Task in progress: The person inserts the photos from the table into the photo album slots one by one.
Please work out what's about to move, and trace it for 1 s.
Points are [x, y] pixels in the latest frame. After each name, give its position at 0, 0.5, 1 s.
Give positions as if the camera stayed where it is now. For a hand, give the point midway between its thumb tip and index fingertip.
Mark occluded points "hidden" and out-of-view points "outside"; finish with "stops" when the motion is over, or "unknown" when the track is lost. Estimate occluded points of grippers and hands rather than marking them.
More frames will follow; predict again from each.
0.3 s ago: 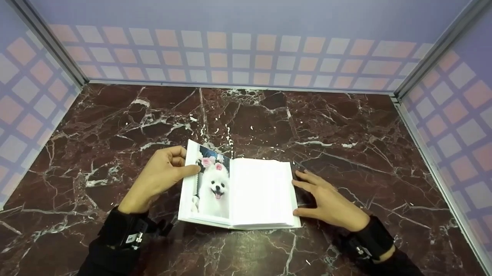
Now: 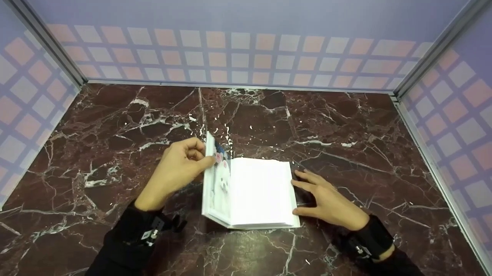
white photo album: [251, 190] [268, 192] [267, 192]
left hand: [212, 156] [259, 196] [246, 187]

